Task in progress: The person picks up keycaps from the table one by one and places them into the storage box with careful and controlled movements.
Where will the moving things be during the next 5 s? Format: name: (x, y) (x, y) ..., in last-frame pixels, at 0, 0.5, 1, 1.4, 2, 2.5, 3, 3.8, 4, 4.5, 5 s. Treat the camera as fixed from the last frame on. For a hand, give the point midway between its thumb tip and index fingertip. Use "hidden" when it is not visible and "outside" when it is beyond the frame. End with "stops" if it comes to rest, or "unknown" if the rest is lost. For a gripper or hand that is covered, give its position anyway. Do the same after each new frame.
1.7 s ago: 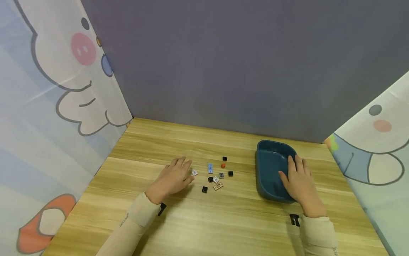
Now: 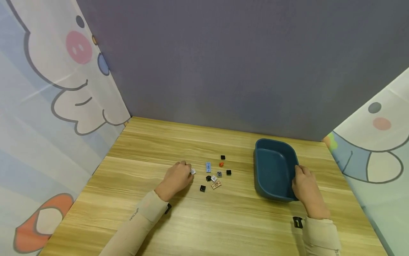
white square keycap: (193, 171) (193, 171) (196, 165) (215, 156) (253, 159) (273, 168) (271, 172) (269, 178) stops
left hand: (188, 177) (189, 177) (192, 171) (211, 161) (251, 164) (271, 173) (274, 178) (259, 171) (246, 164) (212, 161) (204, 171)

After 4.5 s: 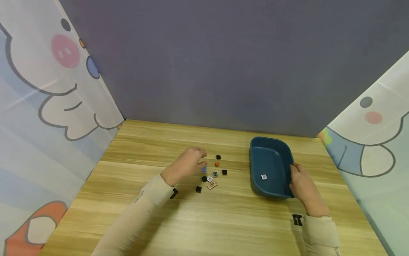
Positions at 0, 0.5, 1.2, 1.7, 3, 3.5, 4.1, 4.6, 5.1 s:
long light blue keycap: (204, 169) (204, 169) (204, 167) (204, 168) (251, 154) (273, 160) (272, 166) (268, 167) (268, 167)
left hand: (206, 162) (199, 172) (201, 173) (201, 172) (249, 159) (272, 166) (274, 172) (270, 170) (242, 168)

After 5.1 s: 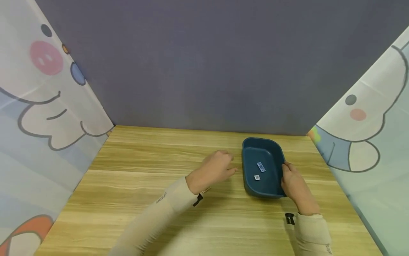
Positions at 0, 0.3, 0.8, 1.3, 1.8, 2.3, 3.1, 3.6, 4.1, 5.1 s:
black square keycap: (192, 194) (192, 194) (192, 194) (192, 194) (192, 194) (192, 193) (212, 180) (245, 171) (263, 176) (263, 182)
left hand: (235, 170) (214, 176) (192, 190) (188, 200) (187, 199) (188, 200) (210, 185) (244, 176) (265, 181) (277, 186)

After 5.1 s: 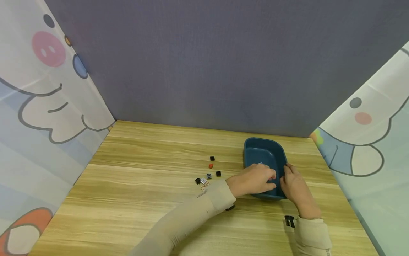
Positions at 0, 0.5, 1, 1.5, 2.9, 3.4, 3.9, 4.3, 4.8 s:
black square keycap: (198, 181) (198, 181) (198, 181) (198, 181) (199, 178) (210, 170) (237, 163) (260, 163) (255, 169)
left hand: (278, 187) (248, 178) (217, 170) (199, 181) (197, 183) (211, 173) (239, 166) (262, 167) (263, 168)

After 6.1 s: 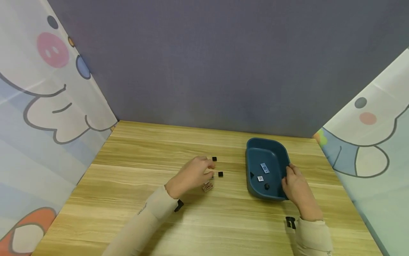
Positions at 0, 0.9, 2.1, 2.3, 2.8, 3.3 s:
white square keycap: hidden (206, 180) (212, 169) (219, 164) (253, 170) (266, 179)
left hand: (214, 173) (204, 183) (211, 171) (217, 167) (252, 173) (267, 182)

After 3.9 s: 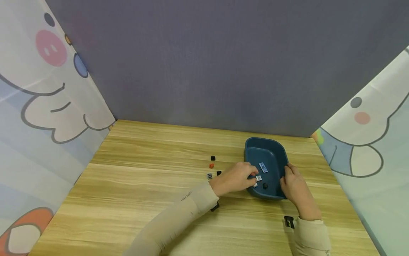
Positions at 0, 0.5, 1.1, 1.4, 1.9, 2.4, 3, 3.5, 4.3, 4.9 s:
long peach keycap: hidden hidden (207, 187) (207, 187) (206, 188) (207, 187) (220, 168) (246, 158) hidden hidden
left hand: (259, 181) (227, 173) (202, 188) (199, 196) (200, 196) (199, 195) (214, 175) (240, 163) (261, 167) (255, 167)

